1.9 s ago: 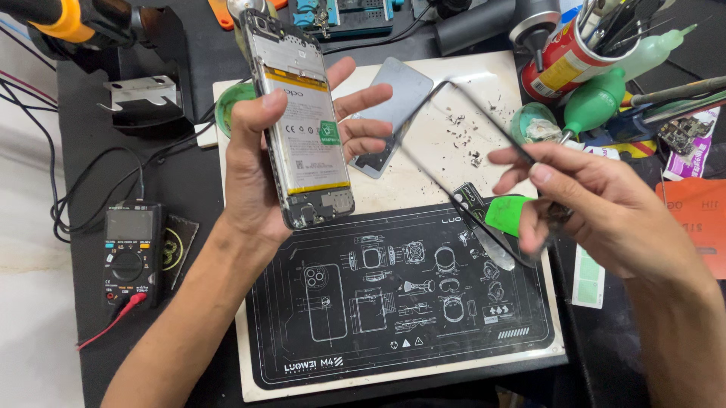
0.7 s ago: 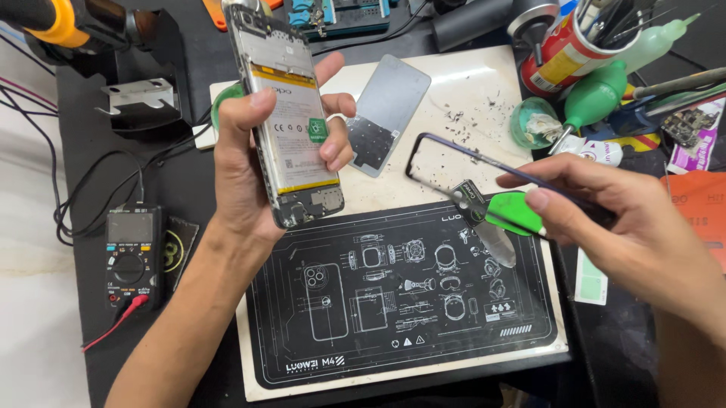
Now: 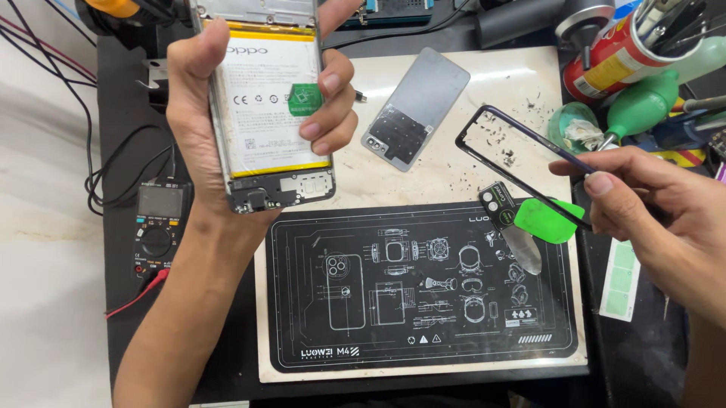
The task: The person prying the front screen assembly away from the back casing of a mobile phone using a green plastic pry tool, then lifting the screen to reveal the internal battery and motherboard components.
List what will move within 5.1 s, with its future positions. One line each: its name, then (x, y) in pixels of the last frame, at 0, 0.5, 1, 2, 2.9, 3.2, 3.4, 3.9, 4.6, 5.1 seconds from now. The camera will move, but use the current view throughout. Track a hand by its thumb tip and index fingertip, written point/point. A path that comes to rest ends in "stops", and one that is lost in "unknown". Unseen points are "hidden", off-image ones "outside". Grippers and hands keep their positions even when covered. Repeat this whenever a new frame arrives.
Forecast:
opened phone body with exposed battery: (268, 85) (286, 88) (328, 111) (325, 109) (321, 115) (351, 130) (395, 160) (405, 178) (337, 136) (427, 258)
black hollow phone frame: (539, 176) (522, 179) (532, 188) (614, 182) (614, 180) (606, 173) (608, 172) (601, 174) (628, 162) (652, 152)
left hand: (194, 25)/(345, 22) (218, 33)/(367, 21) (243, 43)/(410, 53) (259, 32)/(417, 54) (279, 34)/(410, 65) (321, 45)/(417, 85) (393, 89)/(458, 118) (414, 107)/(470, 138) (336, 93)/(403, 87) (462, 249)/(448, 221)
right hand: (593, 179)/(564, 168) (584, 179)/(553, 174) (576, 183)/(540, 185) (652, 152)/(595, 174) (698, 145)/(634, 162) (692, 140)/(637, 155) (691, 134)/(635, 145) (675, 137)/(625, 150) (719, 132)/(666, 145) outside/(686, 136)

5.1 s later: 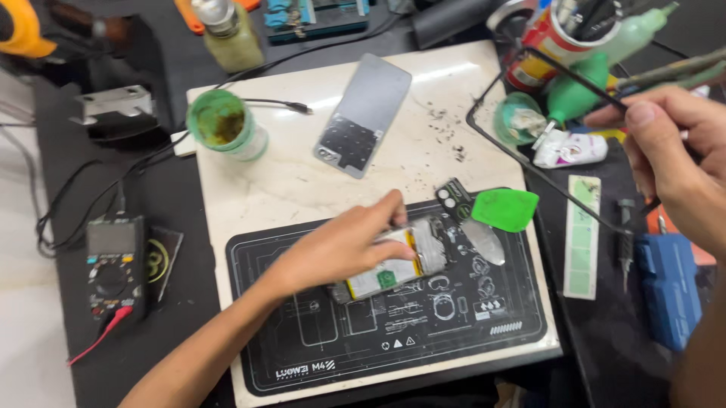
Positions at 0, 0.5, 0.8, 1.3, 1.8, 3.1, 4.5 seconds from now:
opened phone body with exposed battery: (388, 263) (412, 263) (394, 260) stops
black hollow phone frame: (573, 138) (560, 147) (555, 143) (489, 168) (526, 145) (474, 199) (534, 146)
left hand: (415, 252)/(401, 226) (416, 262)/(405, 235) (411, 230)/(392, 198) (368, 164)/(317, 95) (334, 140)/(326, 124) (368, 204)/(350, 150) (338, 217)/(345, 202)
right hand: (635, 109)/(600, 120) (617, 114)/(584, 127) (594, 129)/(572, 146) (526, 144)/(510, 151) (577, 125)/(555, 139) (508, 236)/(498, 212) (615, 158)/(605, 142)

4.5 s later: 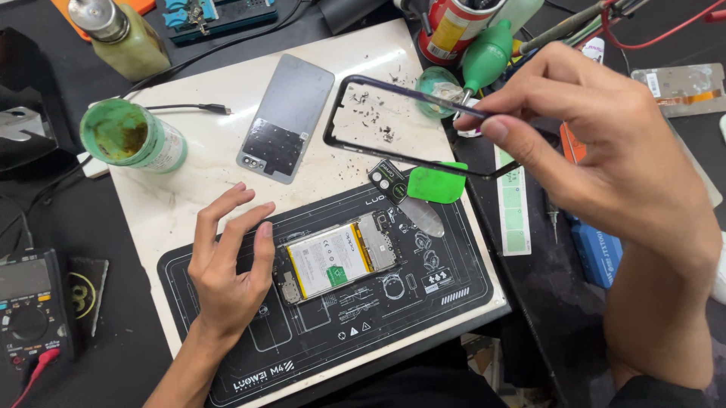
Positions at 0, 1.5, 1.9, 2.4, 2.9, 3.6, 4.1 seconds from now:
black hollow phone frame: (425, 127) (397, 147) (385, 144) (321, 178) (251, 208) (263, 229) (298, 263)
grey phone back cover: (286, 118) (286, 118) (286, 118) (286, 118) (286, 118) (284, 115) (343, 93)
left hand: (264, 225)/(268, 208) (349, 298)/(333, 229) (342, 289)/(332, 233) (278, 238)/(243, 192) (137, 199)/(204, 171) (208, 202)/(210, 185) (220, 191)/(212, 165)
right hand: (494, 129)/(484, 116) (423, 135)/(423, 118) (411, 130)/(408, 110) (341, 169)/(332, 157) (280, 197)/(286, 187) (293, 160)/(284, 44) (390, 51)/(382, 47)

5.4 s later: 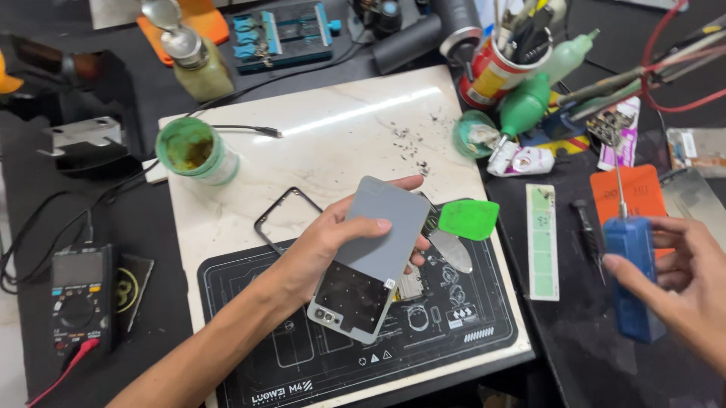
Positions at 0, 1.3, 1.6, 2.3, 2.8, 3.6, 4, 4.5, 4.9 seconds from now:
grey phone back cover: (370, 260) (311, 236) (310, 237) (309, 241) (309, 240) (309, 241) stops
blue rotary glue remover tool: (633, 278) (451, 254) (463, 252) (461, 255) (460, 258) stops
left hand: (388, 226)/(418, 186) (335, 201)/(355, 204) (336, 202)/(352, 204) (337, 208)/(354, 205) (338, 207)/(357, 202) (338, 205)/(353, 206) (339, 207)/(352, 208) (340, 207)/(332, 195) (341, 206)/(338, 198)
right hand: (609, 262)/(651, 221) (434, 271)/(444, 226) (443, 263)/(457, 222) (439, 271)/(454, 228) (440, 275)/(453, 231) stops

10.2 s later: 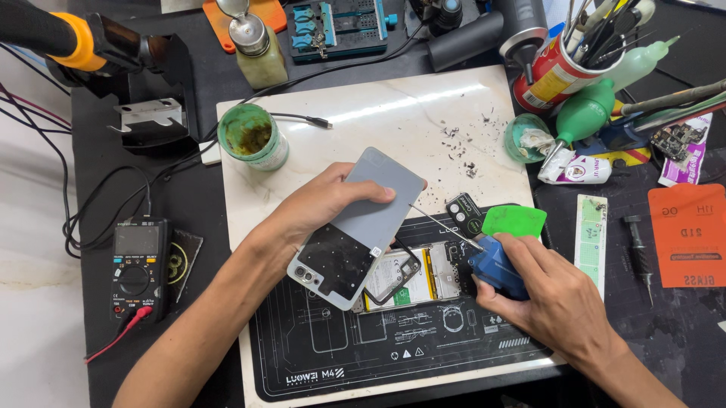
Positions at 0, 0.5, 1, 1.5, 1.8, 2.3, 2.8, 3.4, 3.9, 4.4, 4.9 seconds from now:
left hand: (389, 193)/(383, 192) (389, 192)/(385, 192) (390, 193)/(383, 187) (391, 194)/(391, 195) (391, 192)/(388, 189) (392, 193)/(390, 190) (393, 193)/(392, 194) (393, 193)/(390, 188) (393, 193)/(392, 190) stops

